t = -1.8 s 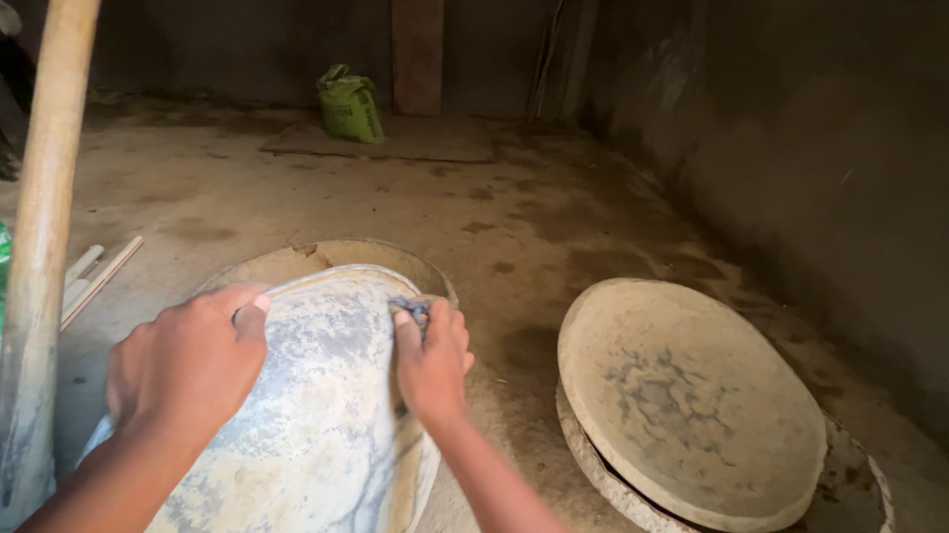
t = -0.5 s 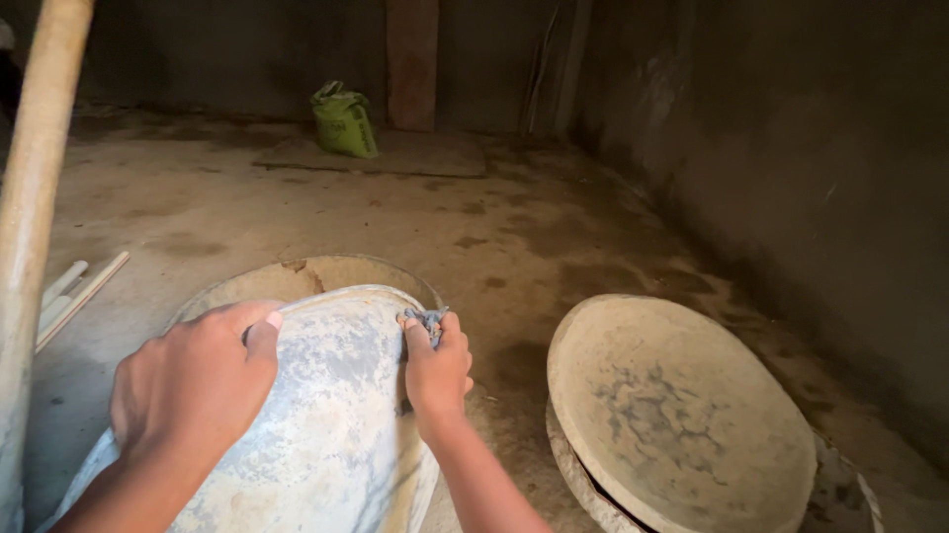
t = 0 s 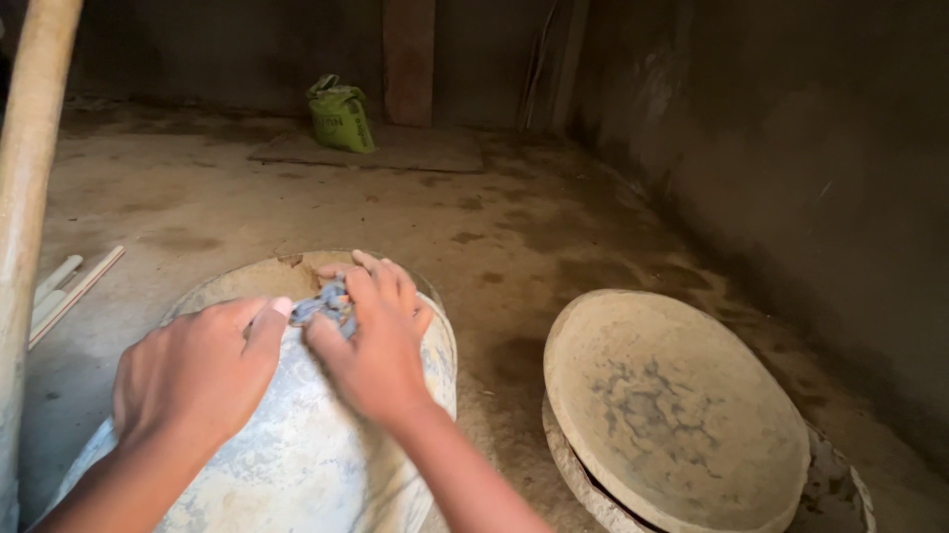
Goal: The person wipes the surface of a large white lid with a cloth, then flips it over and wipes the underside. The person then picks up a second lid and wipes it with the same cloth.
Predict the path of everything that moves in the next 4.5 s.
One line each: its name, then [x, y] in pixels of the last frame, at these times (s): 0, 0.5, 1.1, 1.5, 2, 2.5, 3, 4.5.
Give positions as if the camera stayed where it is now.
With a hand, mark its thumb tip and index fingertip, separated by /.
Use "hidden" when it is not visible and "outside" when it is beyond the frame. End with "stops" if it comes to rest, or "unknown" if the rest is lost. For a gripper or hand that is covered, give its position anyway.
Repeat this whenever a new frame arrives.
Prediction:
large white mottled round lid: [289, 437] [284, 442] [304, 430] [305, 429] [269, 441] [258, 468] [257, 461] [255, 460]
small blue-grey cloth: [326, 305] [434, 316] [345, 293] [336, 285] [422, 376] [339, 380] [260, 502] [255, 477]
left hand: [276, 313]/[267, 333] [266, 345]/[250, 351] [308, 320]/[283, 378] [315, 292]/[308, 302] [232, 306]/[226, 306] [223, 313]/[213, 310] [246, 324]/[226, 287] [248, 309]/[253, 291]
right hand: [314, 323]/[327, 277] [418, 326]/[427, 316] [330, 323]/[350, 298] [322, 311]/[334, 287] [404, 378]/[414, 380] [332, 398]/[343, 391] [257, 514]/[267, 489] [252, 484]/[258, 464]

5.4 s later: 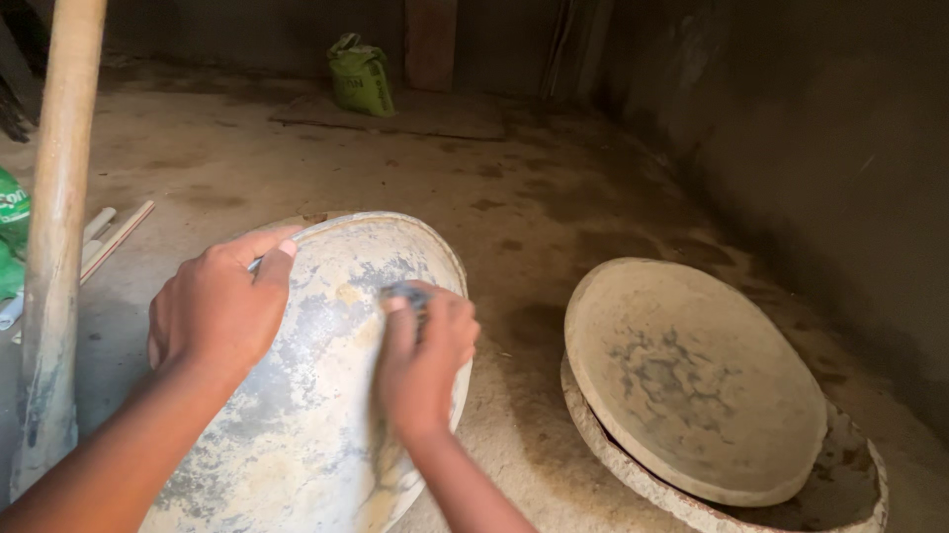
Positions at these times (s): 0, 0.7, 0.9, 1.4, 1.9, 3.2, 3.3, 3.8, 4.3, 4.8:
large white mottled round lid: [297, 388] [291, 390] [293, 383] [290, 389] [294, 371] [299, 374] [300, 372] [315, 363] stops
small blue-grey cloth: [406, 298] [417, 292] [427, 305] [401, 281] [306, 323] [320, 313] [321, 304] [394, 269] [442, 263] [362, 264]
right hand: [398, 306]/[393, 305] [404, 302]/[411, 293] [412, 316]/[419, 308] [398, 294]/[394, 283] [314, 334]/[316, 311] [326, 326]/[332, 307] [322, 321]/[328, 303] [382, 282]/[394, 272] [419, 266]/[428, 267] [352, 275]/[352, 270]

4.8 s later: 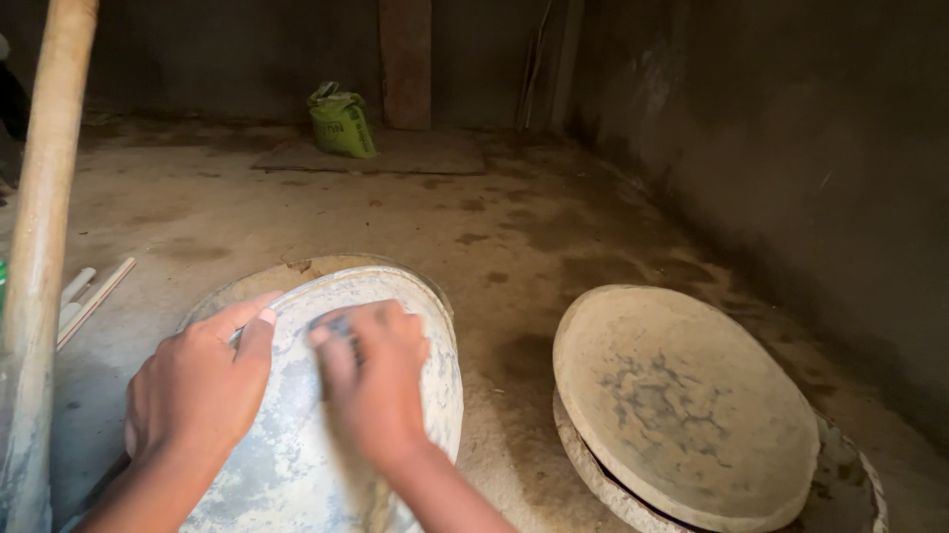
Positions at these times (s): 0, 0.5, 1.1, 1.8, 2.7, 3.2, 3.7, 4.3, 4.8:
large white mottled round lid: [292, 426] [288, 420] [298, 427] [304, 422] [300, 424] [315, 430] [350, 417] [339, 407] [321, 425]
small blue-grey cloth: [335, 327] [314, 337] [407, 310] [439, 316] [343, 285] [445, 291] [381, 284] [369, 276] [354, 312]
left hand: [266, 321]/[269, 300] [260, 318]/[262, 299] [273, 319]/[278, 301] [277, 312]/[286, 294] [270, 315]/[273, 302] [304, 326]/[264, 359] [288, 349]/[277, 398] [326, 286]/[305, 334] [301, 298]/[290, 307]
right hand: [325, 340]/[326, 334] [307, 357]/[315, 335] [383, 319]/[390, 313] [409, 312]/[415, 310] [332, 300]/[329, 272] [426, 295]/[436, 300] [361, 310]/[379, 299] [363, 296]/[375, 267] [348, 332]/[354, 314]

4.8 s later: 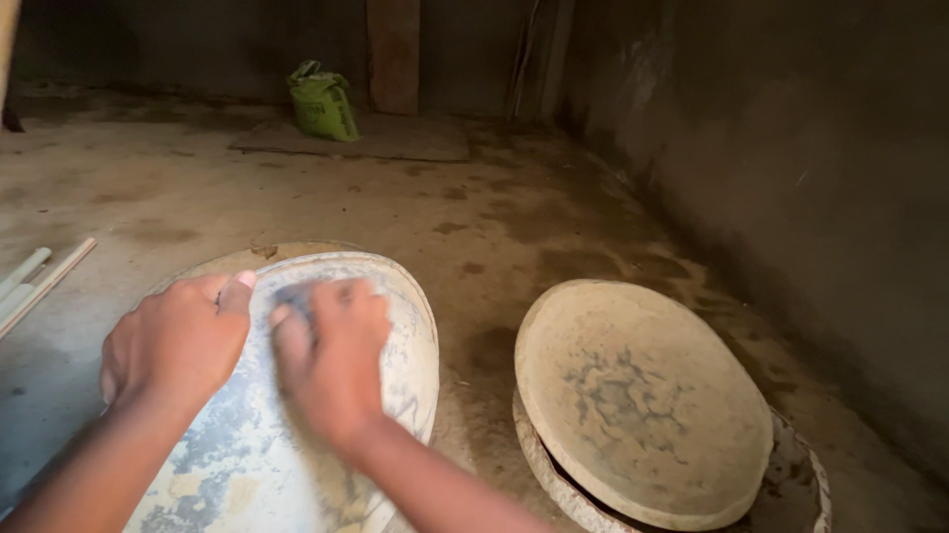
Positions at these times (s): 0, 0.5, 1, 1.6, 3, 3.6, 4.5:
small blue-grey cloth: [297, 299] [389, 285] [320, 313] [248, 342] [253, 325] [328, 279] [275, 273]
left hand: [243, 283]/[236, 292] [240, 286]/[228, 284] [248, 282]/[232, 279] [218, 289]/[209, 290] [221, 285]/[215, 293] [220, 288]/[216, 302] [206, 288]/[202, 329]
right hand: [289, 320]/[298, 301] [372, 283]/[383, 284] [301, 326]/[314, 313] [246, 364]/[250, 344] [250, 343]/[264, 324] [312, 293]/[322, 284] [276, 292]/[269, 273]

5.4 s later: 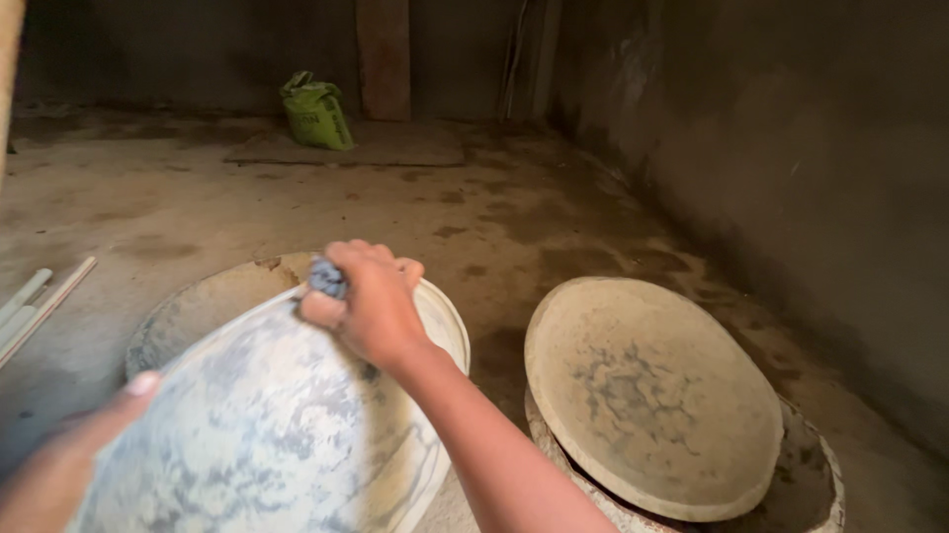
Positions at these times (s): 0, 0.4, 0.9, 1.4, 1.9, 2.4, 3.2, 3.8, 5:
large white mottled round lid: [274, 426] [264, 431] [267, 416] [250, 425] [236, 425] [247, 423] [248, 426] [245, 424] [239, 430]
small blue-grey cloth: [328, 278] [264, 305] [372, 267] [349, 285] [247, 354] [353, 301] [376, 301] [371, 300] [270, 293]
left hand: [144, 374]/[169, 391] [248, 292]/[233, 321] [237, 303]/[234, 300] [218, 308]/[217, 306] [211, 307]/[210, 310] [204, 308]/[203, 306] [213, 308]/[215, 316] [210, 305]/[211, 309] [193, 316]/[191, 306]
right hand: [303, 303]/[325, 283] [238, 318]/[259, 284] [353, 279]/[375, 265] [340, 297]/[346, 275] [252, 361]/[245, 339] [331, 306]/[343, 307] [353, 305]/[374, 300] [361, 301]/[369, 294] [282, 302]/[276, 287]

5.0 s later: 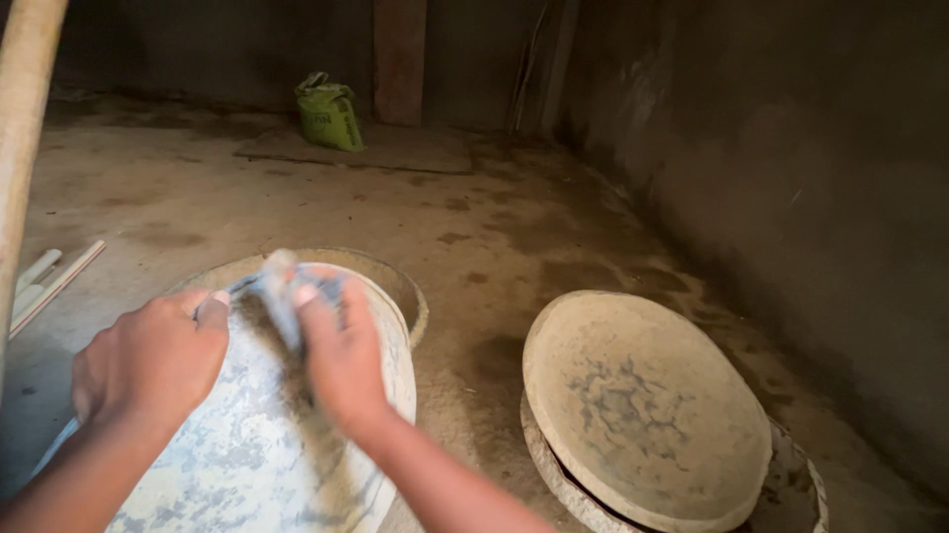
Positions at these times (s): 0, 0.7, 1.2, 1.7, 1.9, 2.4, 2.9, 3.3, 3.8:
large white mottled round lid: [249, 422] [249, 420] [256, 416] [257, 416] [262, 416] [266, 418] [254, 420] [270, 415] [274, 414]
small blue-grey cloth: [289, 293] [282, 320] [389, 301] [289, 304] [359, 286] [284, 294] [368, 285] [360, 270] [302, 290]
left hand: [214, 311]/[210, 301] [229, 304]/[226, 306] [227, 302]/[230, 309] [229, 299]/[226, 305] [232, 298]/[231, 311] [247, 298]/[237, 315] [209, 321]/[179, 331] [185, 346]/[192, 361] [266, 288]/[250, 324]
right hand: [300, 302]/[295, 288] [270, 338]/[273, 321] [373, 295]/[381, 298] [273, 318]/[285, 305] [332, 291]/[345, 290] [266, 313]/[268, 270] [347, 291]/[357, 287] [336, 285]/[356, 279] [311, 309]/[314, 272]

